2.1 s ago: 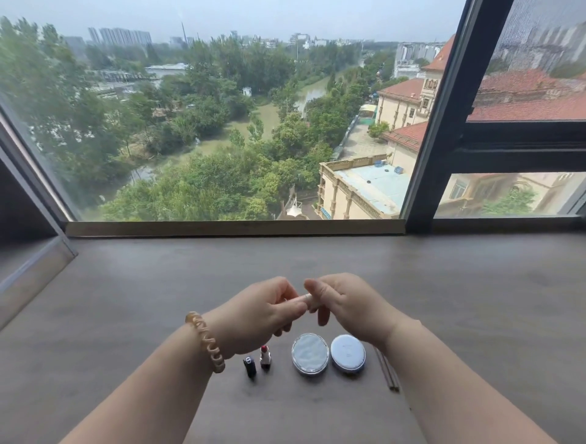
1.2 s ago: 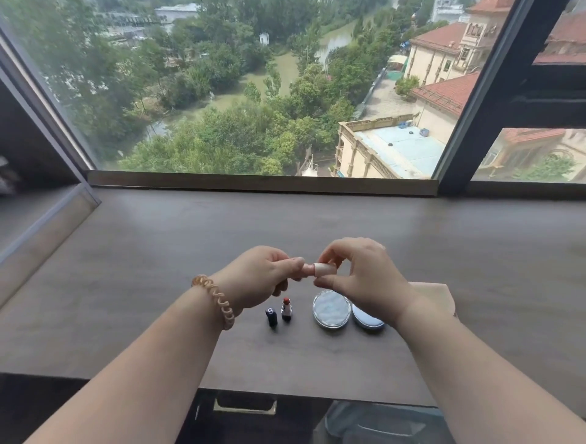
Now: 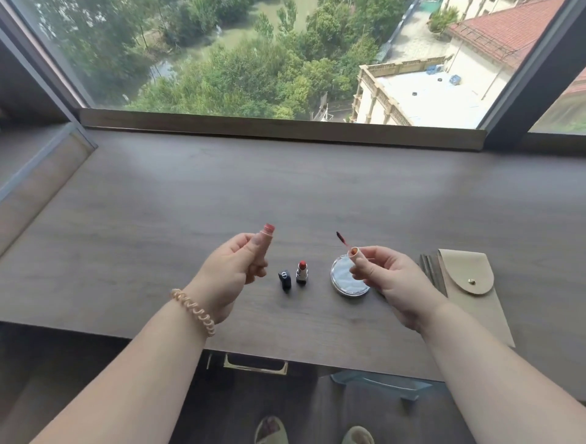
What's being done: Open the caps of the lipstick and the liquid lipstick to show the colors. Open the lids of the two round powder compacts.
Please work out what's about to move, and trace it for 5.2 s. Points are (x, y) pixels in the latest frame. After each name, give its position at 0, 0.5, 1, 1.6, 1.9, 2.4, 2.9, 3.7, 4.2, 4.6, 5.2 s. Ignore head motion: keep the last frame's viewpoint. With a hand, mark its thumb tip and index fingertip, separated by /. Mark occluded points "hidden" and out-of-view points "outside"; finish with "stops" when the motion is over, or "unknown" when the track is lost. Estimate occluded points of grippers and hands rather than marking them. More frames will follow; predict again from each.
pink liquid lipstick tube: (263, 241) (283, 293) (304, 292) stops
liquid lipstick cap with applicator: (354, 254) (327, 277) (317, 279) stops
round compact with clear lid: (349, 276) (349, 276) (349, 276) (349, 276) (349, 275) (416, 224) (538, 240) (450, 263) (387, 293) (376, 301) (368, 287)
left hand: (269, 230)/(272, 246) (294, 292)/(289, 290) (311, 298)/(300, 300) (316, 284)/(300, 279) (317, 287)/(305, 275) (448, 258)/(404, 205) (532, 241)/(505, 225) (435, 262)/(431, 245) (376, 308)/(379, 299) (367, 322)/(371, 312) (356, 308)/(348, 290)
right hand: (351, 255)/(348, 256) (321, 285)/(329, 277) (316, 280)/(318, 278) (337, 293)/(345, 251) (345, 290)/(349, 254) (448, 232)/(404, 216) (541, 250)/(489, 204) (454, 214)/(409, 233) (390, 231)/(376, 258) (387, 229)/(365, 261) (411, 256)/(399, 267)

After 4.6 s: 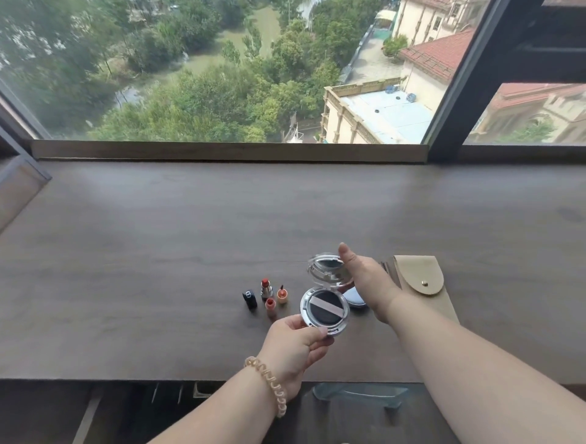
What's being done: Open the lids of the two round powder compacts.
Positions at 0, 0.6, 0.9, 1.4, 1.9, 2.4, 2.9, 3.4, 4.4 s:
round compact with clear lid: (324, 310) (319, 302) (320, 299) (328, 298) stops
round silver compact: (354, 297) (354, 297) (356, 287) (362, 280) (371, 252) (381, 257) (386, 251) (398, 256) (371, 308)
left hand: (328, 332)/(331, 322) (321, 320)/(313, 303) (320, 315)/(305, 303) (319, 314)/(300, 313) (391, 250)/(362, 228) (395, 281)/(386, 224) (406, 261)/(397, 236) (414, 262)/(418, 236) (376, 333)/(370, 299)
right hand: (338, 242)/(324, 273) (365, 264)/(357, 275) (355, 290)/(359, 269) (350, 295)/(360, 263) (387, 242)/(355, 259) (394, 275)/(372, 235) (402, 264)/(372, 223) (431, 235)/(403, 227) (381, 260)/(378, 274)

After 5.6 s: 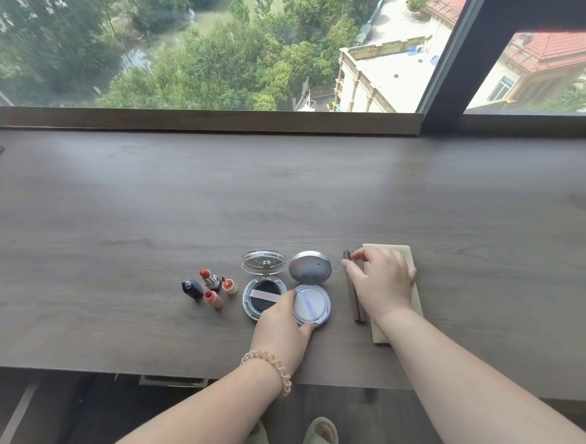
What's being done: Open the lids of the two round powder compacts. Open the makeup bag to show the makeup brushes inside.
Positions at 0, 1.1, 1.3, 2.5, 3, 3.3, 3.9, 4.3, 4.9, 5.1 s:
slim brown makeup pencil: (352, 287) (366, 255) (364, 265) (566, 246) (373, 307) (355, 286) (369, 313) stops
slim brown makeup pencil: (361, 308) (361, 308) (361, 308) (361, 308) (361, 308) (361, 308) (361, 308) (368, 289) (451, 249) (469, 238)
brown pencil cap: hidden hidden hidden (325, 281) (334, 293) (339, 299) hidden hidden hidden (371, 331)
left hand: (313, 316)/(301, 285) (328, 279)/(321, 225) (331, 267)/(335, 237) (329, 290)/(345, 294) (337, 297)/(332, 295) (340, 298)/(330, 301) (350, 305)/(331, 304) (354, 309)/(337, 308) (401, 269)/(390, 238) (415, 262)/(424, 264)
right hand: (344, 257)/(351, 257) (391, 258)/(396, 265) (397, 247)/(400, 253) (517, 224)/(497, 226) (351, 325)/(353, 271) (343, 331)/(349, 294) (370, 308)/(377, 308) (375, 304)/(385, 308) (469, 220)/(472, 227) (484, 206)/(482, 214)

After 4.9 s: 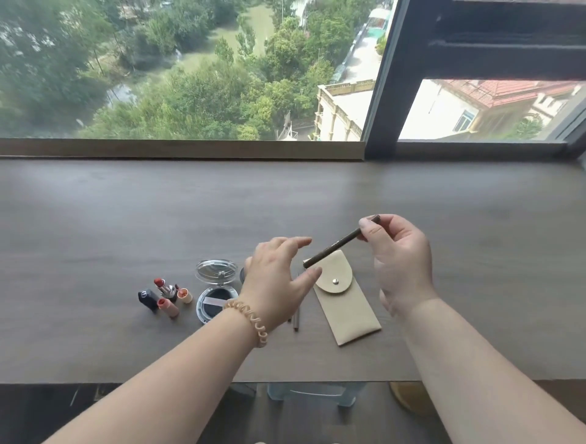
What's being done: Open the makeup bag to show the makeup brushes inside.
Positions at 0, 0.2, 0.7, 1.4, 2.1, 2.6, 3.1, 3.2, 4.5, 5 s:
slim brown makeup pencil: (342, 242) (349, 232) (356, 236) (359, 239) (343, 283) (314, 310) (305, 296) (305, 296) hidden hidden
beige snap makeup pouch: (343, 298) (343, 298) (343, 298) (343, 298) (343, 298) (343, 298) (343, 298) (343, 298) (359, 277) (390, 264)
left hand: (319, 265)/(312, 241) (324, 256)/(329, 257) (328, 252)/(325, 273) (328, 252)/(318, 275) (304, 295)/(304, 302) (307, 300)/(295, 304) (308, 303)/(294, 307) (307, 305)/(293, 307) (368, 274)/(374, 253) (409, 259)/(411, 239)
right hand: (362, 221)/(362, 226) (369, 209)/(366, 215) (351, 219)/(343, 237) (368, 230)/(360, 239) (327, 298)/(332, 269) (310, 344)/(312, 300) (309, 342)/(312, 301) (310, 342)/(315, 303) (369, 252)/(372, 261) (412, 233)/(394, 235)

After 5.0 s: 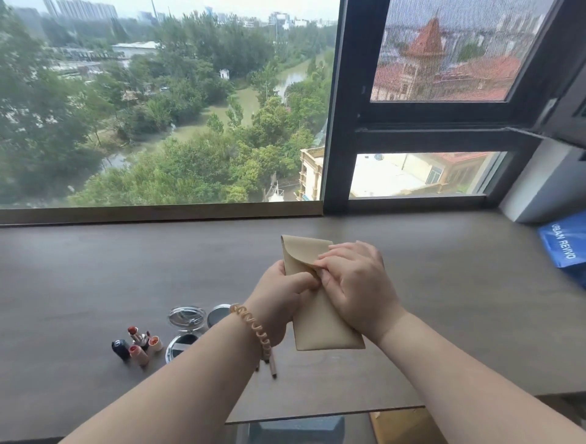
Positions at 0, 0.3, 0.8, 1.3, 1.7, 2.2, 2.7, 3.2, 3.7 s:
beige snap makeup pouch: (319, 296) (314, 307) (305, 296) (296, 312) (287, 321) (283, 331) (275, 331) (281, 331) (310, 360)
bunch of makeup brushes: hidden hidden hidden (311, 261) (304, 270) (307, 273) (302, 267) (286, 278) (303, 316)
left hand: (318, 287)/(326, 273) (313, 299)/(320, 277) (308, 284)/(310, 265) (299, 308)/(308, 279) (294, 318)/(303, 288) (289, 323)/(302, 291) (285, 319)/(297, 280) (286, 324)/(287, 298) (298, 355)/(291, 343)
right hand: (321, 269)/(314, 272) (315, 283)/(310, 277) (323, 244)/(315, 256) (342, 199)/(337, 211) (296, 242)/(304, 253) (282, 241)/(307, 252) (277, 220)/(301, 236) (297, 305)/(294, 315) (317, 337)/(319, 339)

